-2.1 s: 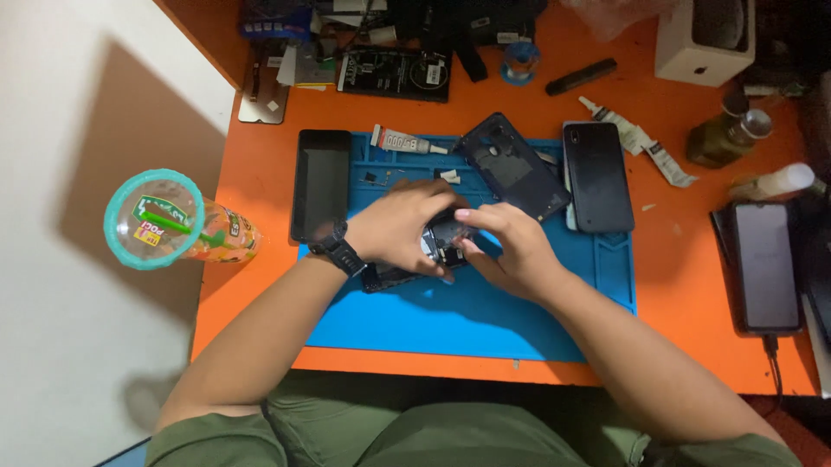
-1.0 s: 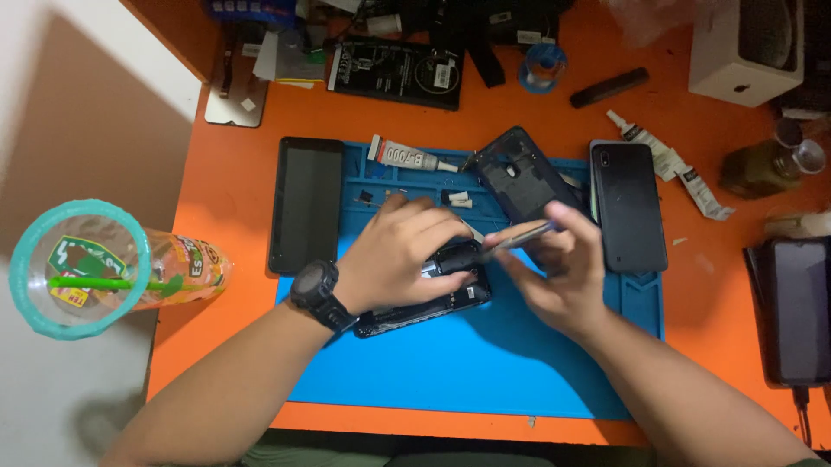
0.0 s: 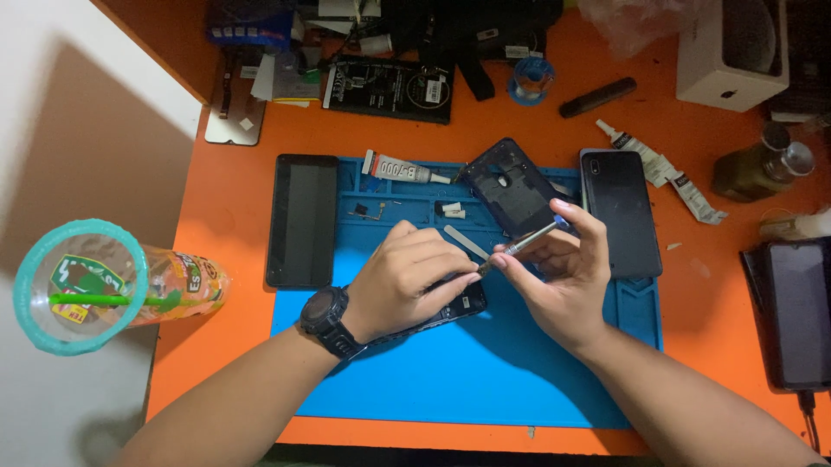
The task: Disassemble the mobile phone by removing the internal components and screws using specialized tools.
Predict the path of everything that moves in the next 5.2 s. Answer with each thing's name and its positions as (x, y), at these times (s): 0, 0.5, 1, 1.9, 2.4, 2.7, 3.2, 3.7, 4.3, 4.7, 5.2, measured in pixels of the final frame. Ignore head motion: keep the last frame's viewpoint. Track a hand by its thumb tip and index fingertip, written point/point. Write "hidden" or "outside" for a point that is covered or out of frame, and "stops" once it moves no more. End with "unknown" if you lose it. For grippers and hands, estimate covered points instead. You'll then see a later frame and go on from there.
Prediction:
silver precision screwdriver with blue cap: (523, 243) (523, 249) (530, 245) (508, 253) (488, 260) (478, 268) (485, 258) (500, 257) (521, 258) stops
left hand: (473, 271)/(475, 273) (468, 263)/(476, 268) (468, 257)/(474, 262) (456, 321)/(457, 238) (455, 330)/(459, 240) (453, 329)/(459, 244) (455, 319)/(458, 249) (457, 291)/(455, 270) (455, 265)/(457, 263) (458, 262)/(457, 260) (468, 281)/(461, 247)
right hand: (499, 262)/(559, 199) (494, 268)/(561, 211) (506, 259)/(580, 208) (481, 270)/(531, 223) (473, 277)/(493, 231) (471, 282)/(481, 238) (473, 276)/(491, 225) (482, 273)/(515, 220) (493, 265)/(553, 228) stops

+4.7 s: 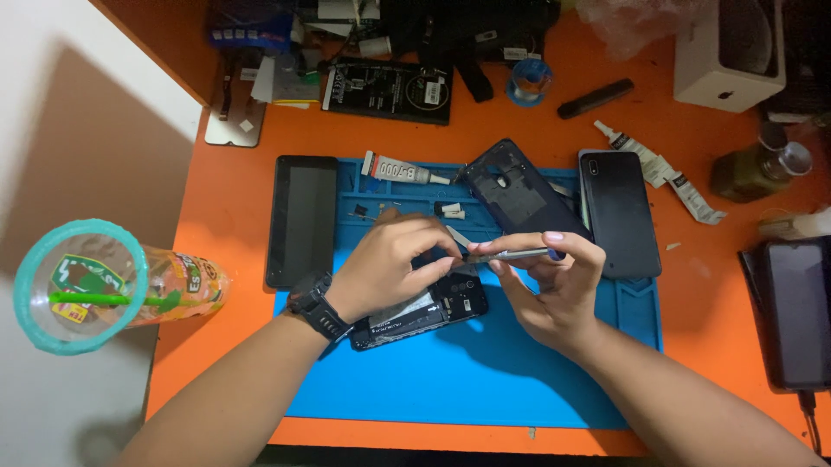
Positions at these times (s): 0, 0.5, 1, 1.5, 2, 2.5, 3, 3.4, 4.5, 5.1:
silver precision screwdriver with blue cap: (515, 256) (521, 256) (492, 261) (482, 259) (490, 254) (485, 253) (484, 256) (478, 264) (489, 251) (480, 263)
left hand: (457, 260)/(455, 258) (466, 278)/(459, 244) (454, 320)/(455, 251) (457, 323)/(457, 251) (457, 323)/(455, 251) (452, 321)/(455, 250) (455, 321)/(456, 250) (456, 324)/(456, 252) (459, 303)/(450, 281) (458, 301)/(448, 278)
right hand: (491, 263)/(542, 228) (491, 263)/(548, 228) (477, 274)/(495, 231) (475, 275)/(485, 229) (479, 269)/(496, 220) (480, 270)/(491, 222) (479, 268)/(488, 225) (475, 273)/(478, 235) (483, 265)/(501, 214) (468, 276)/(476, 239)

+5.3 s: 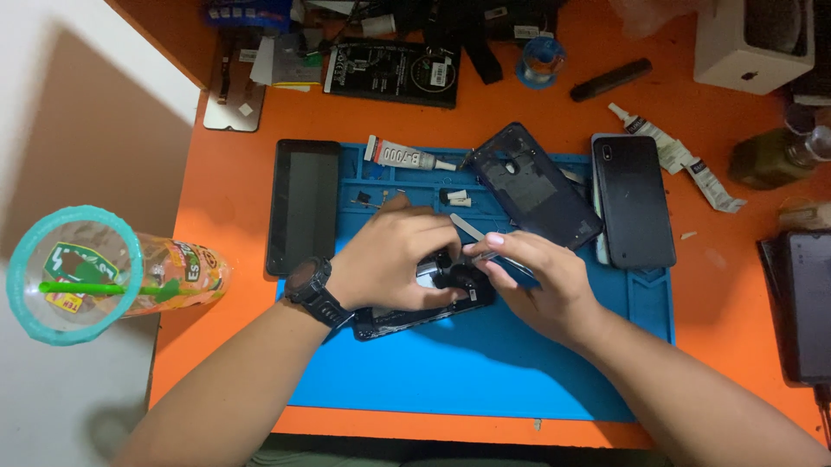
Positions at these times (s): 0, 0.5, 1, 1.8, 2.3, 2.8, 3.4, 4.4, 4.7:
silver precision screwdriver with blue cap: (483, 256) (502, 224) (505, 223) (474, 264) (477, 270) (477, 266) (473, 270) (523, 231) (521, 238)
left hand: (462, 295)/(458, 256) (459, 292)/(454, 264) (465, 287)/(458, 270) (468, 307)/(465, 241) (473, 321)/(470, 255) (470, 307)/(461, 251) (470, 308)/(463, 250) (475, 266)/(473, 249) (483, 263)/(484, 259)
right hand: (480, 266)/(481, 230) (493, 239)/(518, 179) (497, 236)/(521, 175) (471, 270)/(466, 242) (484, 273)/(471, 250) (483, 270)/(475, 245) (478, 277)/(468, 247) (507, 243)/(551, 188) (502, 250)/(547, 199)

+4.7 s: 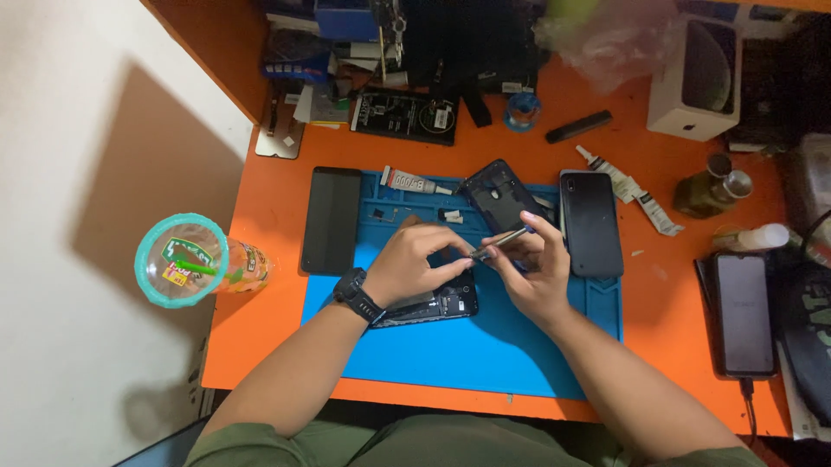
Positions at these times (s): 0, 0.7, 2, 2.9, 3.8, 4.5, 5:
silver precision screwdriver with blue cap: (504, 240) (511, 253) (513, 252) (513, 253) (517, 269) (503, 272) (487, 275)
left hand: (472, 260)/(473, 256) (461, 240)/(466, 243) (462, 244)/(467, 248) (468, 255)/(469, 257) (460, 324)/(456, 266) stops
right hand: (489, 250)/(524, 209) (497, 252)/(539, 257) (509, 248)/(544, 257) (500, 249)/(537, 255) (497, 251)/(516, 252) (484, 255)/(503, 259) (474, 268)/(483, 262)

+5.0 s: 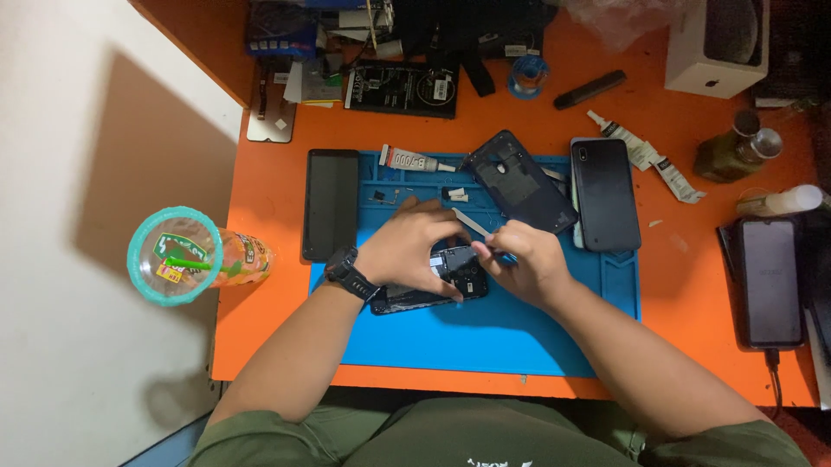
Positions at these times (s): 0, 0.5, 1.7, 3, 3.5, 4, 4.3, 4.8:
silver precision screwdriver with blue cap: (493, 250) (482, 248) (473, 248) (511, 220) (511, 219) (530, 218) (528, 222) (520, 229)
left hand: (466, 301)/(465, 243) (468, 302)/(464, 245) (466, 301)/(463, 244) (478, 258)/(476, 249) (476, 255)/(475, 249) (476, 247)/(482, 244) (475, 248)/(478, 247) (470, 241)/(474, 239)
right hand: (479, 244)/(488, 237) (483, 253)/(473, 232) (484, 255)/(459, 229) (484, 237)/(531, 193) (487, 237)/(534, 191) (507, 225)/(568, 189) (502, 232)/(560, 200) (500, 232)/(557, 206)

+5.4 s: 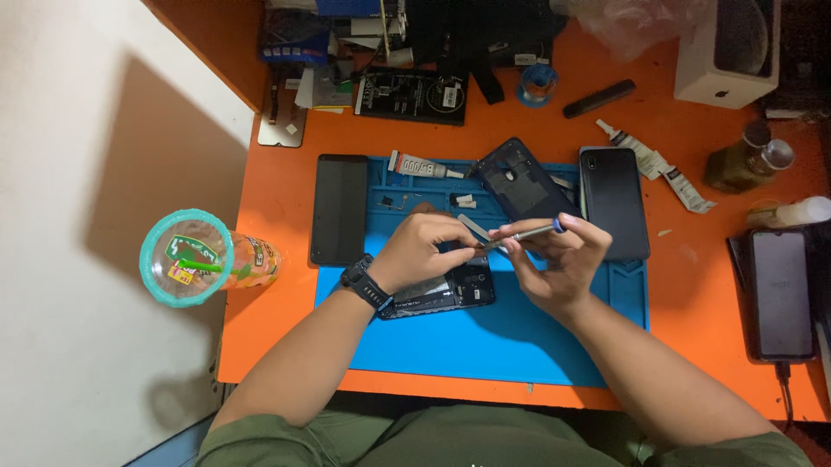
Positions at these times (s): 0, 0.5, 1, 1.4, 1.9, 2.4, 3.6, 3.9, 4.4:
silver precision screwdriver with blue cap: (525, 235) (526, 236) (503, 238) (497, 241) (486, 244) (487, 245) (478, 232) (484, 223) (490, 224)
left hand: (476, 249)/(480, 247) (476, 254)/(480, 253) (464, 296)/(462, 247) (465, 296)/(461, 248) (468, 300)/(461, 249) (467, 301)/(458, 245) (481, 271)/(464, 244) (474, 252)/(473, 243) (466, 242)/(469, 243)
right hand: (504, 242)/(561, 212) (504, 242)/(557, 213) (487, 246)/(523, 217) (481, 246)/(508, 219) (486, 246)/(494, 221) (476, 251)/(492, 222) (479, 244)/(477, 208) (481, 239)/(490, 196) (487, 241)/(506, 193)

